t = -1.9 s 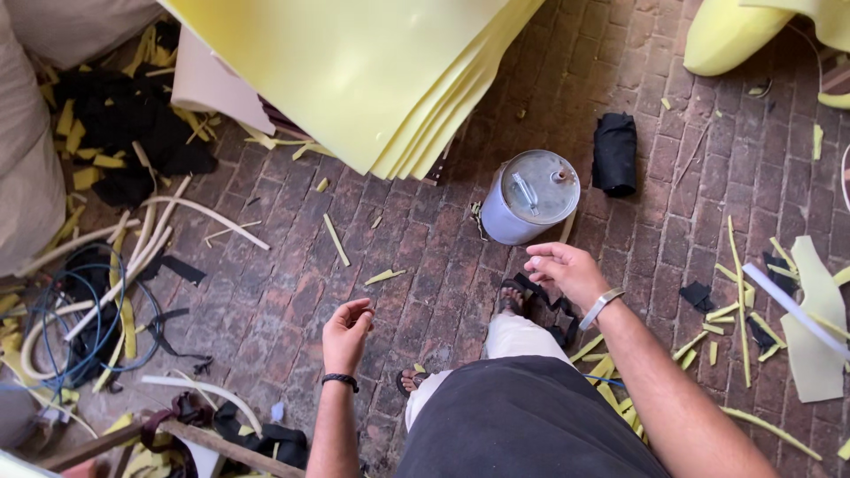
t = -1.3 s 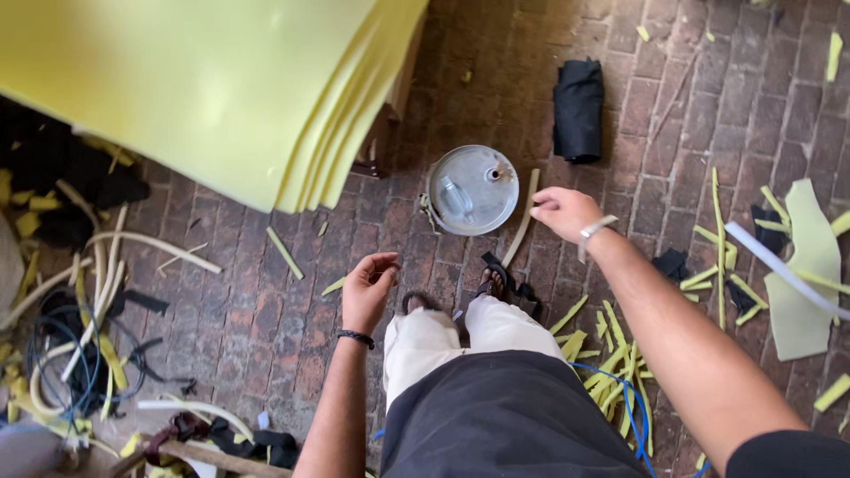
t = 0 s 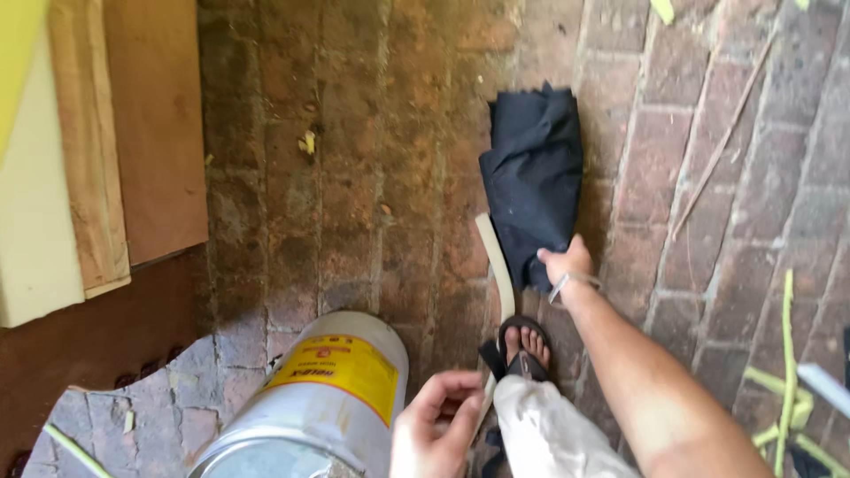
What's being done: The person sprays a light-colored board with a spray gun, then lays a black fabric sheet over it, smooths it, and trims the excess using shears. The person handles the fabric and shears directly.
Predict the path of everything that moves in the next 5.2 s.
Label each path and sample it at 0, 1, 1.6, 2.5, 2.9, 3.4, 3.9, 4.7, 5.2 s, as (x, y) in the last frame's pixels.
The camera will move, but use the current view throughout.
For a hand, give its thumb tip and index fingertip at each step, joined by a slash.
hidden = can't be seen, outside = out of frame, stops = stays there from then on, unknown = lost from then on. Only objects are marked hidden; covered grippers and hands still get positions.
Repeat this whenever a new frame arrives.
black fabric sheet: (534, 183) (134, 421) outside outside outside outside outside outside outside
left hand: (477, 397)/(476, 381) outside outside outside outside outside unknown
right hand: (537, 247)/(567, 234) (205, 455)/(202, 458) outside outside outside outside outside outside outside

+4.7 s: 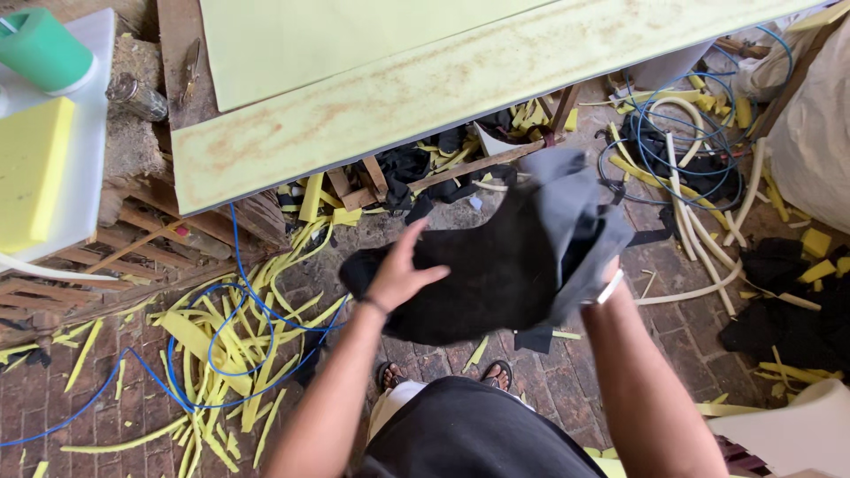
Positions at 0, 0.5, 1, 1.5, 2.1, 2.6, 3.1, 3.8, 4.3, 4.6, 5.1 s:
black fabric sheet: (511, 266) (528, 269) (480, 288) (460, 192) (353, 225) (374, 172) (366, 159) (336, 115) (330, 127) (336, 108) (362, 112)
left hand: (437, 275)/(418, 226) (471, 249)/(474, 240) (427, 266)/(427, 251) (317, 280)/(315, 273) (307, 189)/(303, 186) (277, 243)/(278, 226) (187, 233)/(181, 229) (152, 152)/(143, 149) (181, 128)/(177, 125) (236, 123)/(226, 109) (349, 95)/(339, 78)
right hand: (599, 200)/(566, 188) (594, 290)/(590, 279) (460, 244)/(448, 235) (548, 58)/(533, 48) (366, 211)/(356, 179) (411, 98)/(408, 86) (449, 90)/(450, 90) (456, 32)/(458, 34) (443, 60)/(444, 57) (431, 69)/(430, 63) (485, 163)/(512, 153)

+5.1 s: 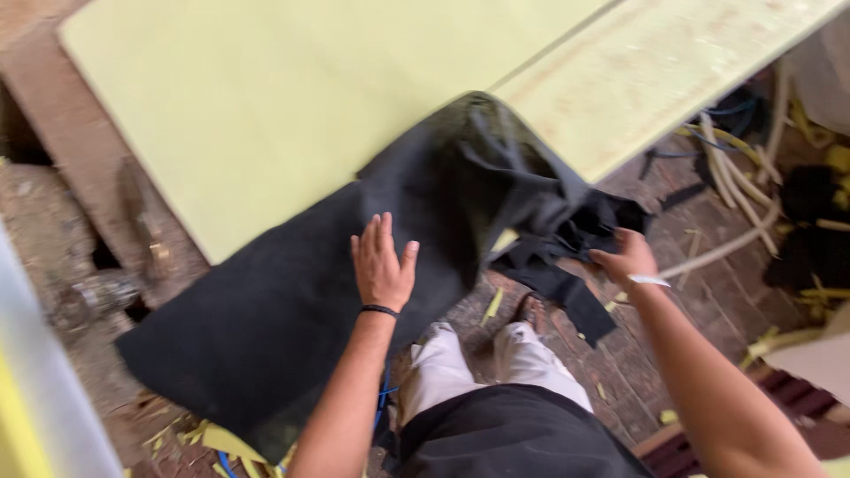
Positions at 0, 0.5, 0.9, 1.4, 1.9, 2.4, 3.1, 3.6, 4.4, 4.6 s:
black fabric sheet: (412, 226) (426, 226) (534, 220) (669, 151) (762, 24) outside outside outside outside outside
left hand: (416, 242)/(386, 212) (558, 314)/(544, 292) (686, 269)/(627, 228) outside outside outside outside outside outside outside
right hand: (589, 253)/(617, 229) (575, 232)/(578, 221) (785, 183)/(766, 161) (790, 228)/(737, 229) (707, 238)/(705, 229) outside outside outside outside outside

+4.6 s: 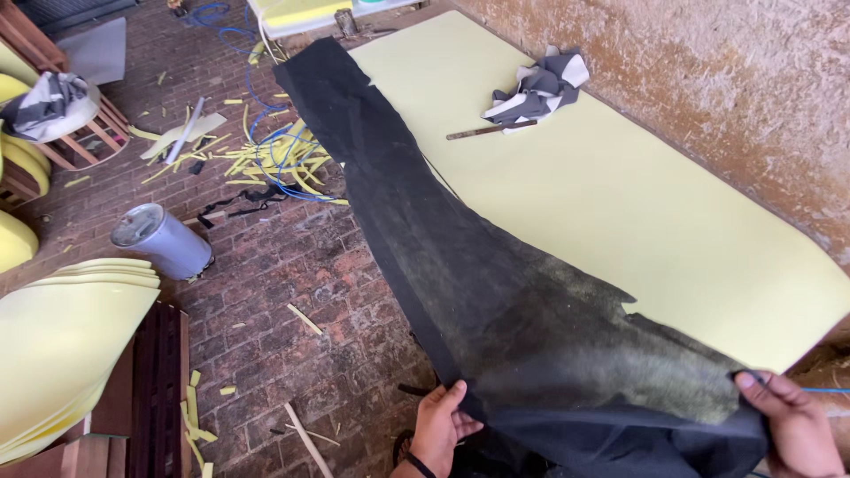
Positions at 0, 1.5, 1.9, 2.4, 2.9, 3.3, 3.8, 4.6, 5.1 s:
black fabric sheet: (471, 285) (470, 301) (472, 261) (459, 228) (468, 231) (459, 217) (429, 199) (415, 173) (439, 196)
left hand: (460, 382)/(468, 391) (475, 443)/(462, 428) (516, 343)/(517, 307) (534, 305)/(558, 295) (517, 291)/(543, 277) (484, 275)/(506, 257) (412, 210)/(422, 194) (419, 155)/(431, 137) (436, 193)/(456, 178)
right hand: (743, 384)/(734, 377) (684, 463)/(684, 469) outside (496, 320)/(529, 316) (503, 317)/(537, 322) (562, 377)/(605, 403) (481, 260)/(514, 268) (451, 199)/(476, 210) (477, 250)/(502, 274)

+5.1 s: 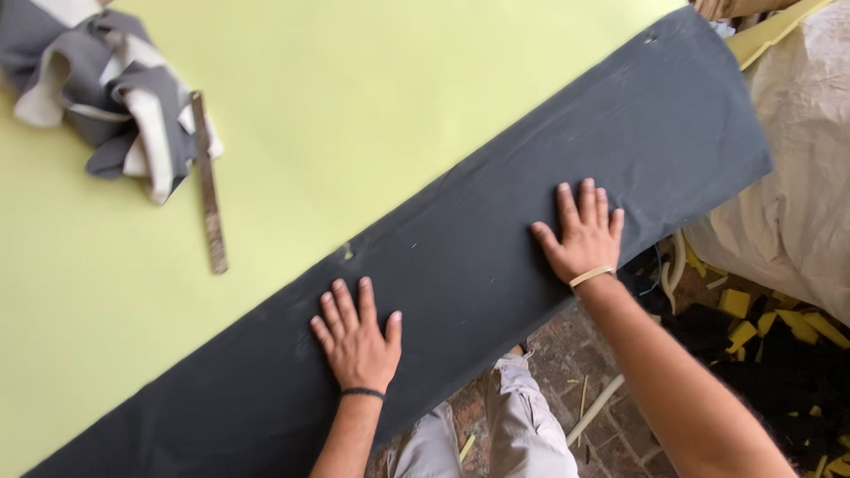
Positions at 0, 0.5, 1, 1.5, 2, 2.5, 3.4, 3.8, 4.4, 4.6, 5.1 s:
black fabric sheet: (412, 305) (527, 229) (601, 165) (454, 264) (304, 417) (245, 461) outside outside outside outside outside
left hand: (397, 313)/(361, 279) (546, 193)/(526, 153) (543, 182)/(523, 140) (440, 244)/(412, 210) (234, 450)/(190, 435) (223, 459)/(175, 442) outside outside outside outside outside
right hand: (530, 224)/(561, 184) (580, 199)/(586, 155) (713, 87)/(749, 58) (499, 224)/(496, 182) (271, 428)/(258, 376) (210, 449)/(196, 392) outside outside outside outside outside

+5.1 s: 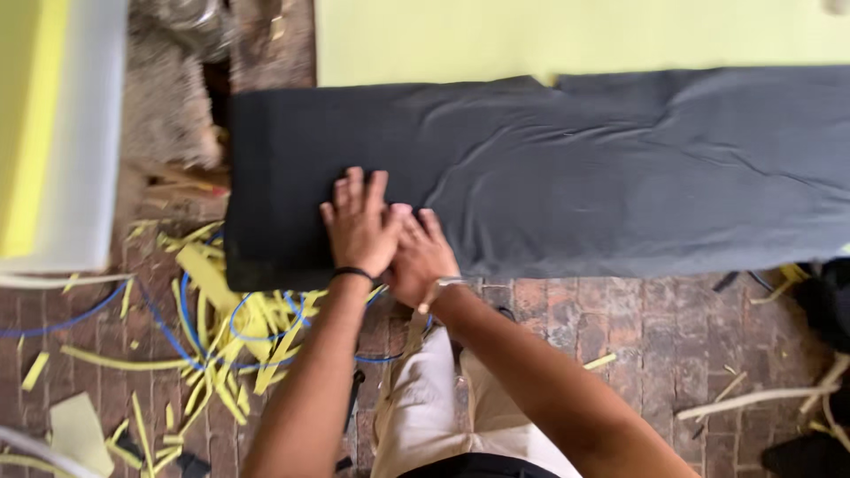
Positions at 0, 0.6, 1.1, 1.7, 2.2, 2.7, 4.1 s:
black fabric sheet: (584, 179) (723, 136) outside outside outside outside (778, 159)
left hand: (402, 209)/(376, 171) (574, 184)/(563, 136) (794, 103)/(821, 49) outside outside outside (630, 190)/(590, 162)
right hand: (387, 261)/(389, 213) (603, 195)/(629, 153) (810, 122)/outside outside outside outside (691, 179)/(692, 119)

